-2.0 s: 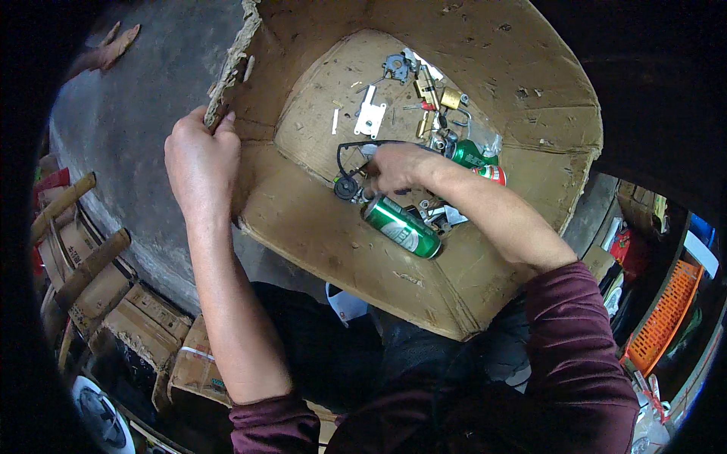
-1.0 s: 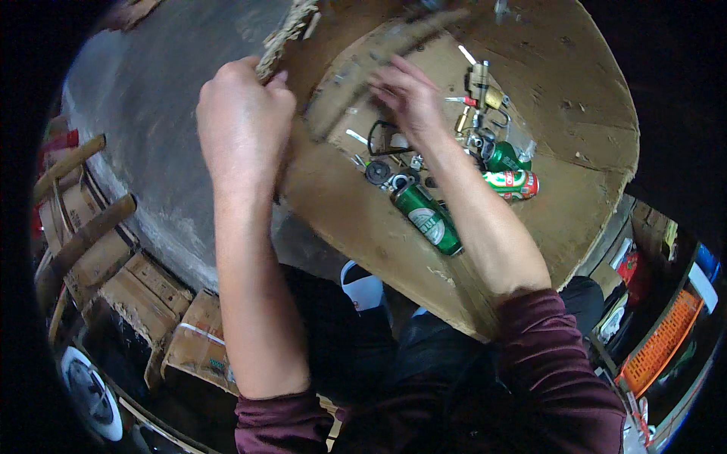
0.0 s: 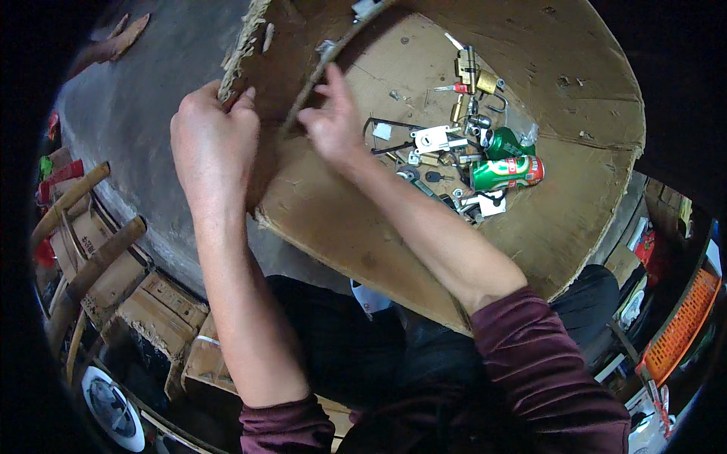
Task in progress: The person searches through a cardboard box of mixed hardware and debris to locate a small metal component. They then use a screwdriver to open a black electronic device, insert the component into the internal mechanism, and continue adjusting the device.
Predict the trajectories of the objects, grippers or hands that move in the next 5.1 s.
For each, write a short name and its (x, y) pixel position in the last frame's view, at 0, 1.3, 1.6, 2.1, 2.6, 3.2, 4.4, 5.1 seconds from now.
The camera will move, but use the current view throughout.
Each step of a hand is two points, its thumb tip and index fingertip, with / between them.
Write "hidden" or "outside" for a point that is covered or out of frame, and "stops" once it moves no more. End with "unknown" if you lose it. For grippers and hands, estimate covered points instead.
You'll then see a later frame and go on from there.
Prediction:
large worn cardboard box: (443, 142) (430, 143) (425, 136) (424, 135) (424, 157) (411, 169) (436, 167) (437, 172)
crushed green can: (508, 144) (508, 144) (508, 144) (508, 144) (508, 144) (508, 144) (508, 144) (492, 154)
silver rectangular lock plate: (432, 138) (432, 138) (432, 138) (432, 138) (432, 138) hidden (431, 135) (414, 157)
left hand: (245, 89)/(236, 91) (247, 92)/(241, 89) (246, 92)/(238, 91) (246, 92)/(240, 94) (252, 85)/(240, 81) (241, 104)/(231, 115) (249, 81)/(235, 76) (244, 82)/(224, 82)
right hand: (304, 117)/(332, 69) (395, 121)/(422, 98) (411, 124)/(428, 108) (372, 143)/(374, 142) (350, 76)/(345, 68) (419, 147)/(405, 128) (452, 156)/(450, 126) (506, 167)/(490, 133)

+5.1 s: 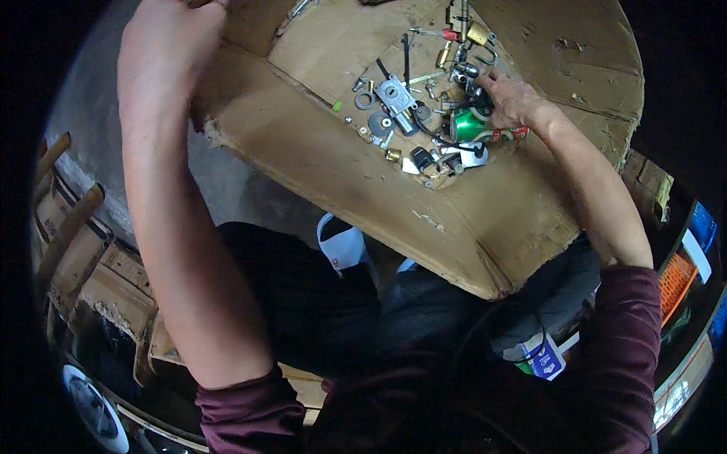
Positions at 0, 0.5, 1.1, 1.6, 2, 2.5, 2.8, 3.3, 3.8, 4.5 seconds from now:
large worn cardboard box: (426, 108) (427, 109) (424, 116) (423, 121) (421, 121) (421, 103) (429, 90) (434, 79) (444, 75) (462, 64)
green and silver beer can: (398, 154) (398, 154) (398, 154) (398, 154) (398, 154) (398, 154) (398, 154) (398, 154) (398, 154) outside
green and red beer can: (485, 125) (476, 99) (444, 71) (444, 71) (444, 71) (444, 71) (424, 77) (528, 72) (528, 72) (509, 71)
crushed green can: (483, 100) (493, 92) (514, 77) (514, 77) (514, 77) (494, 74) (447, 122) (472, 116) (472, 116) (503, 119)
small component with red and black wires: (466, 150) (466, 150) (463, 134) (456, 112) (469, 106) (435, 100) (424, 102) (398, 106) (389, 96) (400, 95)
left hand: outside/(194, 6) (215, 1)/(196, 2) outside outside (207, 1)/(187, 3) (211, 4)/(194, 9) (211, 6)/(195, 9) (218, 3)/(203, 8) (220, 5)/(206, 8) (216, 53)/(190, 71)
right hand: (492, 119)/(476, 84) (480, 117)/(467, 81) (482, 151)/(486, 145) (469, 119)/(470, 111) (486, 101)/(474, 89) (481, 84)/(495, 49) (442, 165)/(436, 154) (390, 175)/(376, 158) (472, 170)/(465, 140) (544, 215)/(536, 197)

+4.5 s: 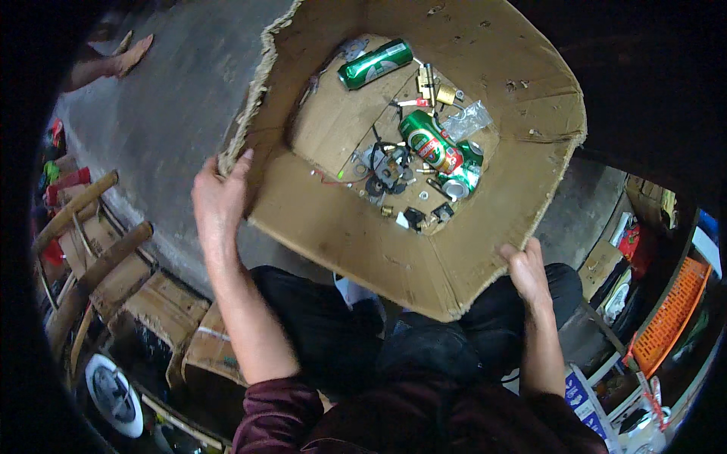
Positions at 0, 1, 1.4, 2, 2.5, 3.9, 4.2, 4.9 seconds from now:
large worn cardboard box: (403, 142) (411, 354) outside (538, 449) (565, 410) (599, 394) (623, 371) (673, 282)
green and silver beer can: (375, 64) (347, 148) (450, 331) (597, 358) (588, 338) (609, 311) (628, 290) (656, 227)
green and red beer can: (431, 142) (464, 377) outside outside (562, 425) (585, 411) (617, 389) (676, 302)
crushed green can: (462, 171) (493, 303) (520, 386) (550, 409) (540, 404) (551, 397) (576, 384) (635, 325)
small component with red and black wires: (381, 165) (364, 281) (409, 371) (502, 391) (518, 376) hidden (571, 340) (628, 266)
left hand: (245, 154)/(229, 160) (250, 415)/(259, 392) outside outside outside (566, 442)/(549, 436) (604, 399)/(585, 396) (676, 248)/(658, 246)
right hand: (504, 248)/(503, 233) (590, 371)/(585, 347) (574, 439)/(575, 418) outside/(564, 441) (553, 440)/(555, 433) (559, 436)/(558, 429) (579, 425)/(576, 421) (639, 378)/(632, 375)

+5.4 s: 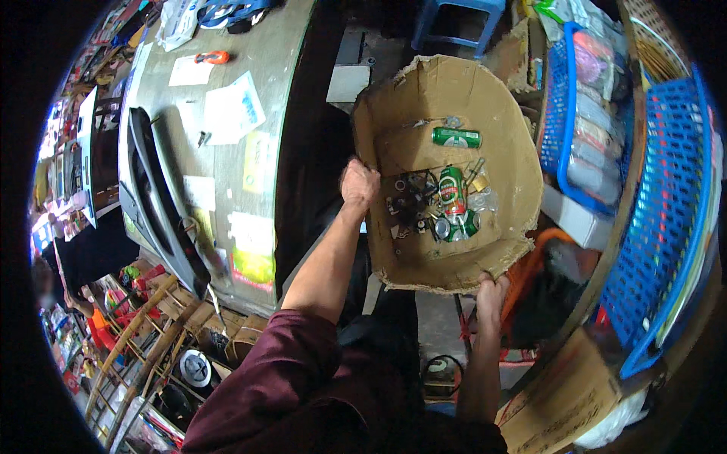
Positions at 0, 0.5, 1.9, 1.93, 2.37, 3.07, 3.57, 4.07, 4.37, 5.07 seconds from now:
large worn cardboard box: (448, 176) (449, 136) (435, 166) (434, 166) (446, 168) (448, 163) (435, 154) (426, 131) (426, 138) (426, 81)
green and silver beer can: (456, 137) (454, 102) (451, 111) (451, 111) (451, 111) (451, 111) (451, 111) (444, 105) (443, 108) hidden
green and red beer can: (452, 192) (453, 141) hidden hidden hidden hidden hidden (435, 132) (435, 139) (432, 80)
crushed green can: (457, 226) (458, 168) hidden hidden hidden hidden hidden hidden hidden hidden
left hand: (371, 164)/(364, 165) (387, 145)/(376, 138) (368, 78)/(369, 72) (370, 78)/(371, 72) (373, 57)/(367, 52) (368, 46)/(358, 46) (429, 89)/(424, 78) (364, 92)/(356, 86) (367, 95)/(361, 95) (343, 78)/(338, 79)
right hand: (482, 277)/(483, 270) (481, 227)/(487, 220) (437, 211)/(441, 214) (436, 211)/(440, 214) (429, 205)/(434, 210) (430, 205)/(435, 209) (439, 209)/(444, 212) (438, 228)/(445, 228) (437, 235)/(447, 234) (497, 150)/(495, 148)

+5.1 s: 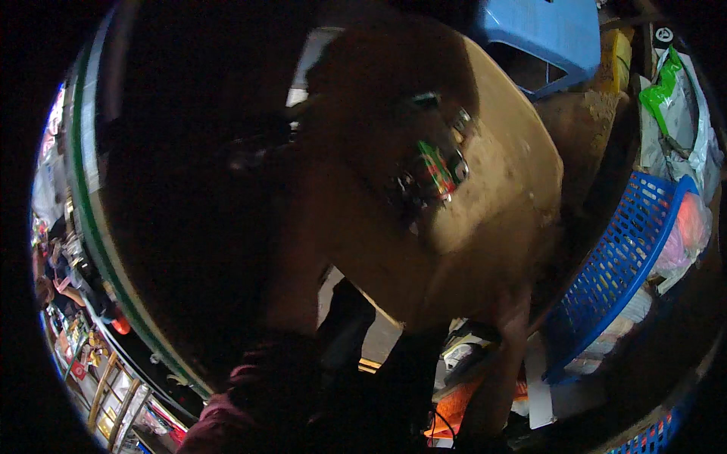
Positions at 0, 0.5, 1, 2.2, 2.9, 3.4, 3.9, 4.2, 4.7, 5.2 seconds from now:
large worn cardboard box: (426, 170) (371, 138) (311, 97) hidden hidden hidden hidden hidden hidden hidden
green and red beer can: (435, 169) (402, 129) (336, 98) hidden hidden hidden hidden hidden hidden hidden
small metal spindle: hidden hidden hidden hidden (318, 299) (318, 299) (318, 299) (318, 299) (318, 299) (304, 292)
left hand: (314, 155)/(311, 151) (273, 132)/(268, 127) (311, 197)/(301, 185) (404, 403)/(408, 398) (382, 413)/(384, 408) (358, 414)/(363, 409) (293, 402)/(296, 398) (278, 375)/(282, 373) (281, 335)/(285, 333) (257, 326)/(258, 322)
right hand: (501, 281)/(502, 270) (448, 181)/(450, 179) (356, 125)/(360, 113) (359, 369)/(354, 345) (277, 426)/(276, 418) (257, 402)/(258, 394) (245, 370)/(247, 361) (264, 345)/(267, 339) (323, 297)/(325, 297) (305, 287)/(305, 285)

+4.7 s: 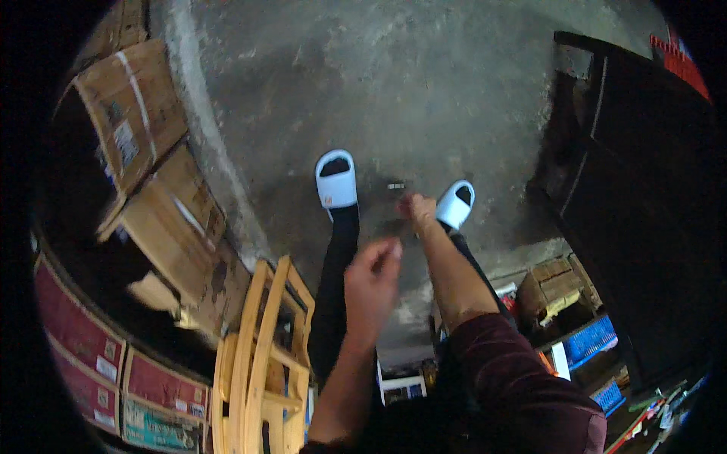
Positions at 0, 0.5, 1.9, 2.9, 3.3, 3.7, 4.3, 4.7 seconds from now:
small metal spindle: (395, 186) (400, 161) hidden hidden (451, 112) hidden hidden hidden
small metal screw: hidden hidden (408, 32) (415, 39) (442, 99) hidden hidden hidden
left hand: (401, 253)/(398, 247) (448, 212)/(442, 196) (464, 198)/(460, 183) (460, 188)/(458, 176) (418, 179)/(415, 173) (388, 308)/(385, 299) (245, 362)/(252, 359) (345, 398)/(345, 394)
right hand: (408, 193)/(404, 194) (403, 153)/(401, 149) (426, 90)/(432, 91) (413, 34)/(418, 39) (457, 89)/(445, 85) unknown

